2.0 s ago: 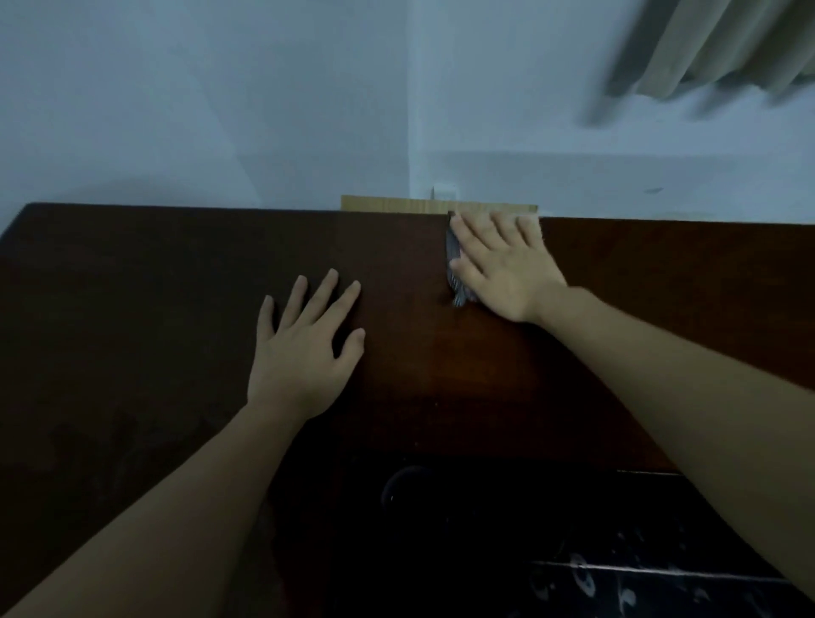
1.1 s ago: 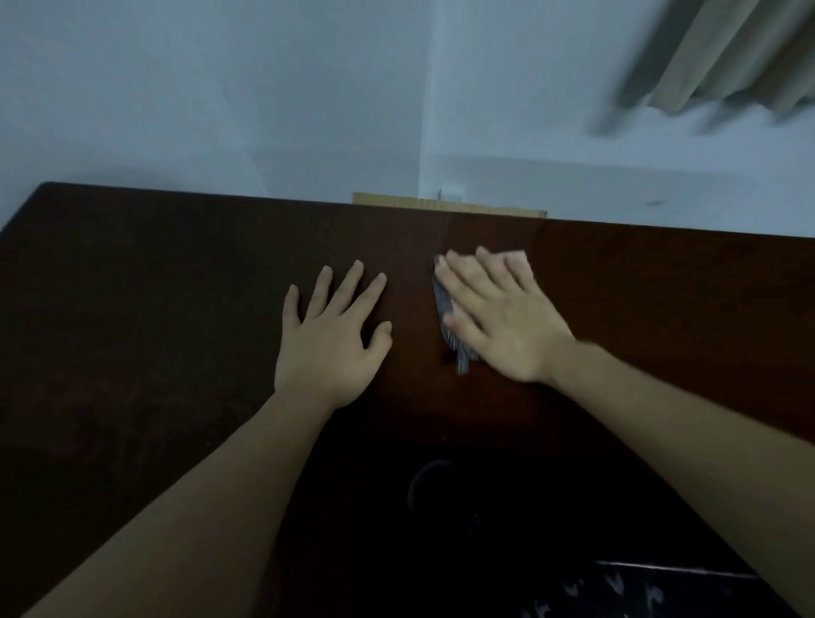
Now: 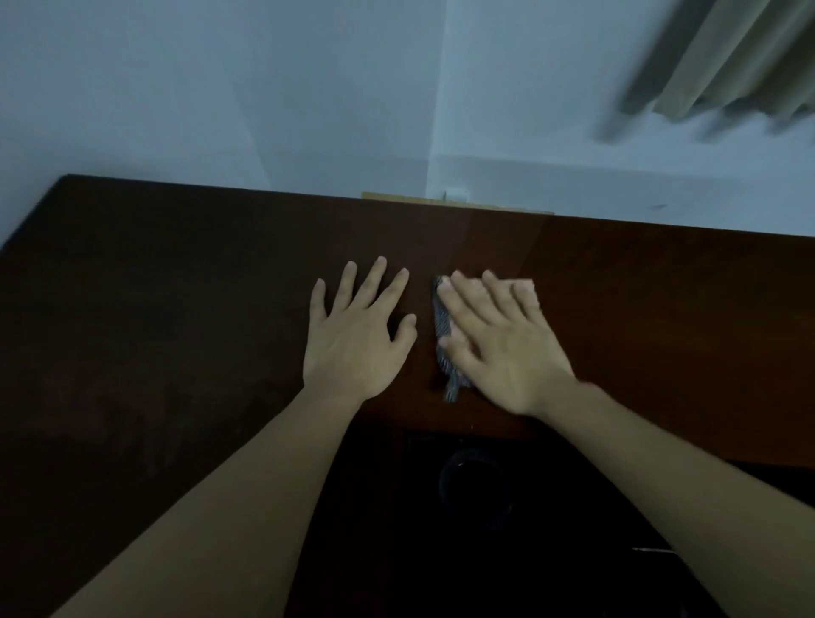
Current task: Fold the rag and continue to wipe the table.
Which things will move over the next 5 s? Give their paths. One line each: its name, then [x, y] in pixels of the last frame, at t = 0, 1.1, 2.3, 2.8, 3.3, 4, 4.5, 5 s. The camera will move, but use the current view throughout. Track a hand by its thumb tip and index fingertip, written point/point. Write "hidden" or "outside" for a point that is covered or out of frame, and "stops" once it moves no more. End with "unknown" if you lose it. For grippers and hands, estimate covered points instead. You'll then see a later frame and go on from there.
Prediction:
pink rag with dark trim: [490, 330] [477, 242] [407, 367] [391, 338] [402, 227] [374, 232] [328, 301] [320, 290]
left hand: [411, 309]/[402, 262] [410, 310]/[402, 263] [286, 290]/[290, 249] [287, 293]/[288, 247] [287, 292]/[290, 250] [220, 310]/[233, 262] [259, 288]/[269, 240] [356, 287]/[361, 240]
right hand: [448, 333]/[448, 277] [436, 240]/[438, 202] [364, 395]/[364, 338] [344, 352]/[350, 297] [359, 225]/[371, 192] [331, 232]/[343, 195] [337, 263]/[350, 228] [392, 280]/[402, 244]

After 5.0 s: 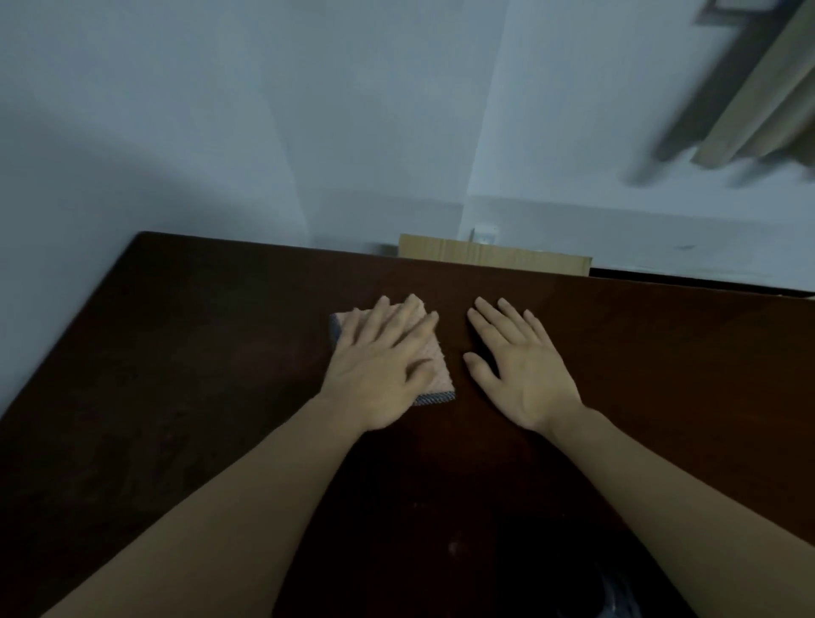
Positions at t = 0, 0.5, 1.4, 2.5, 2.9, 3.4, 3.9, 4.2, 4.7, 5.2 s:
pink rag with dark trim: [393, 357] [350, 385] [299, 316] [319, 385] [284, 317] [260, 376] [292, 394] [310, 381] [380, 292] [286, 310]
left hand: [431, 355]/[434, 306] [390, 409]/[401, 345] [336, 327]/[344, 278] [362, 407]/[376, 343] [328, 323]/[322, 275] [301, 394]/[313, 330] [339, 412]/[347, 350] [358, 394]/[364, 331] [422, 303]/[424, 257] [329, 313]/[325, 263]
right hand: [471, 352]/[471, 309] [440, 339]/[453, 302] [430, 347]/[451, 304] stops

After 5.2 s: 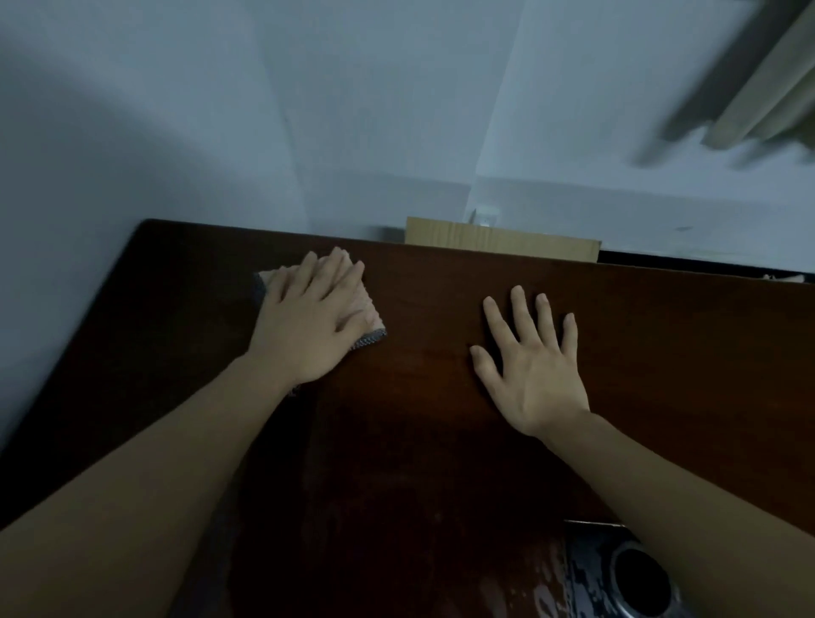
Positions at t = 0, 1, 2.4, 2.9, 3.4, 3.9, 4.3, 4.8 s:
pink rag with dark trim: [321, 306] [266, 272] [134, 341] [144, 386] [140, 503] [141, 426] [175, 474] [244, 534]
left hand: [367, 308]/[359, 254] [310, 275]/[308, 228] [180, 346]/[192, 295] [195, 396]/[208, 335] [191, 523]/[218, 442] [197, 438]/[209, 375] [225, 492]/[245, 417] [287, 569]/[316, 479]
right hand: [477, 346]/[490, 297] [380, 340]/[398, 295] stops

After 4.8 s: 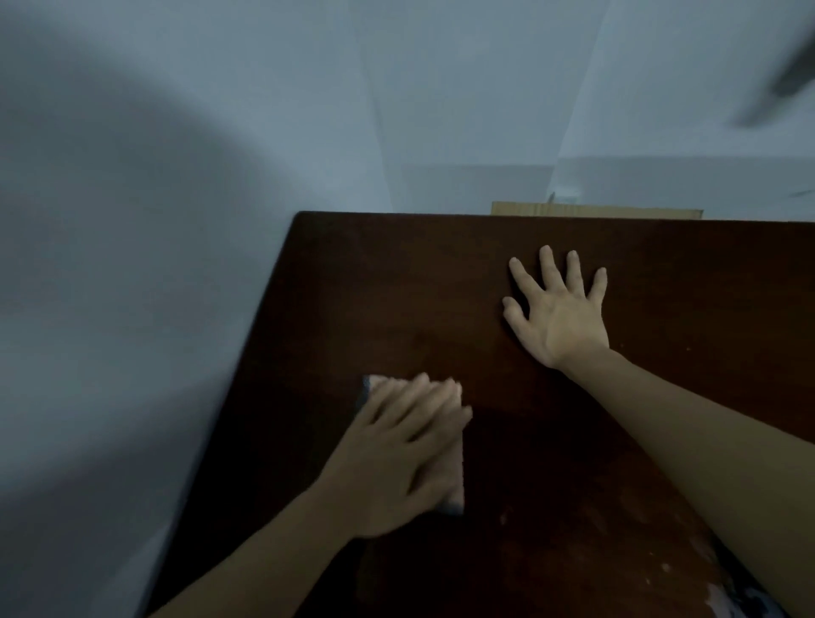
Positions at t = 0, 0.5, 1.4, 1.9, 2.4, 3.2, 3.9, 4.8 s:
pink rag with dark trim: [411, 443] [421, 376] [510, 430] [578, 357] [582, 391] [581, 365] [609, 427] [667, 355]
left hand: [448, 471]/[463, 405] [466, 383]/[460, 327] [423, 390]/[406, 335] [465, 389]/[456, 339] [464, 390]/[455, 341] [462, 390]/[453, 340] [502, 387]/[491, 337] [529, 388]/[519, 339]
right hand: [506, 296]/[517, 258] [515, 288]/[519, 260] [457, 441]/[451, 375] [534, 366]/[530, 309] [542, 398]/[531, 334] [539, 376]/[529, 319] [564, 441]/[543, 371] [625, 365]/[611, 309]

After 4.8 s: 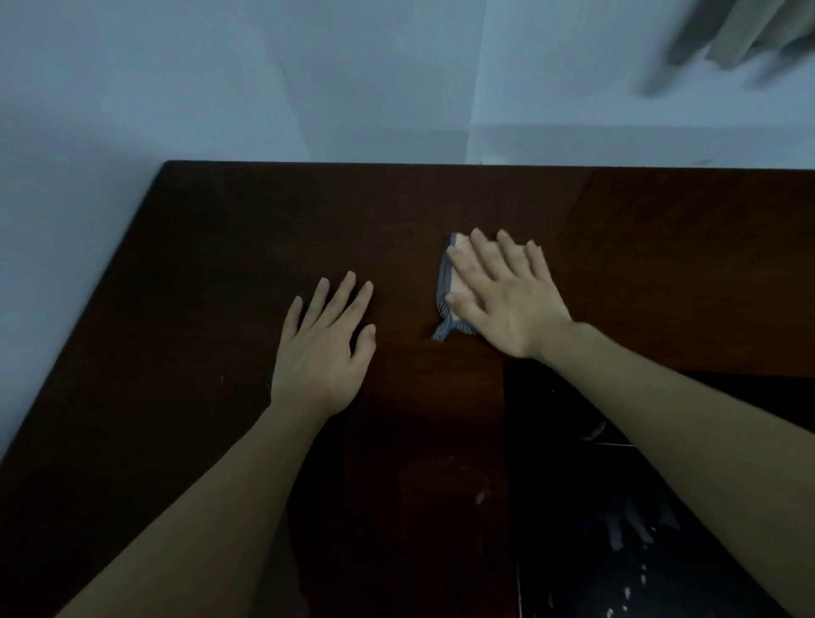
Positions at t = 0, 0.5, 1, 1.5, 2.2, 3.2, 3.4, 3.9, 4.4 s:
pink rag with dark trim: [494, 284] [483, 380] [521, 319] [592, 327] [611, 493] [547, 321] [628, 333] [677, 452] [701, 367]
left hand: [367, 320]/[364, 275] [368, 320]/[364, 276] [365, 319]/[366, 277] [400, 328]/[402, 285] [430, 361]/[436, 311] [403, 354]/[411, 299] [445, 360]/[449, 305] [575, 342]/[550, 290] [598, 331]/[573, 283]
right hand: [451, 293]/[453, 246] [434, 392]/[440, 338] [483, 326]/[489, 273] [551, 332]/[552, 275] [558, 491]/[573, 427] [501, 317]/[516, 265] [587, 335]/[592, 278] [625, 471]/[607, 401] [664, 377]/[639, 318]

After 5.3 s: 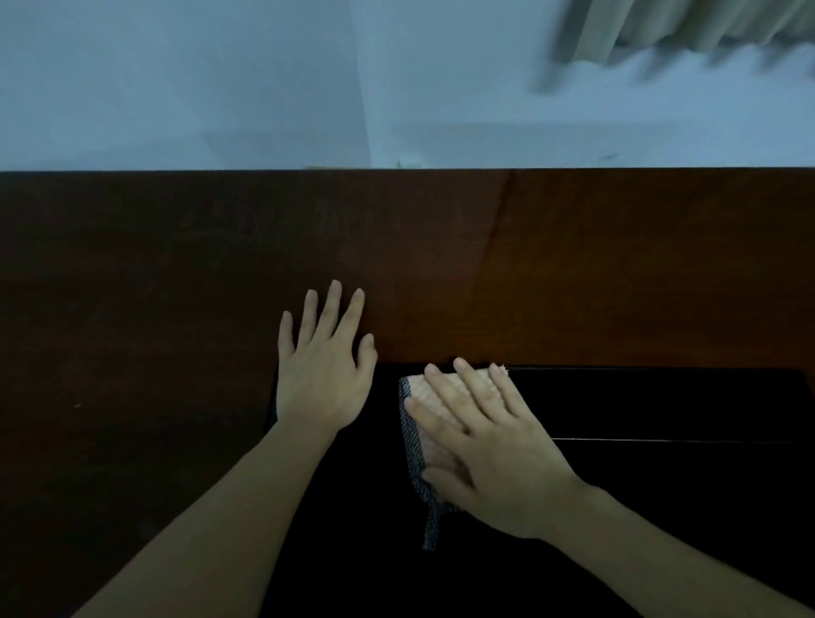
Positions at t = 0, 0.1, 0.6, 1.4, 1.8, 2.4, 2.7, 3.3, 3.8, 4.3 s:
pink rag with dark trim: [463, 435] [466, 394] [474, 388] [513, 420] [507, 281] [513, 329] [513, 330] [550, 295] [568, 403] [574, 377]
left hand: [367, 331]/[355, 285] [369, 332]/[356, 285] [374, 332]/[359, 286] [388, 339]/[362, 289] [384, 338]/[363, 288] [383, 336]/[362, 287] [385, 337]/[364, 287] [397, 360]/[401, 316] [474, 326]/[464, 290] [481, 335]/[469, 294]
right hand: [424, 466]/[410, 399] [430, 416]/[419, 352] [435, 404]/[431, 351] [473, 440]/[465, 380] [471, 279]/[478, 238] [479, 331]/[486, 277] [475, 328]/[488, 281] [515, 294]/[519, 250] [533, 417]/[515, 353] [540, 396]/[525, 337]

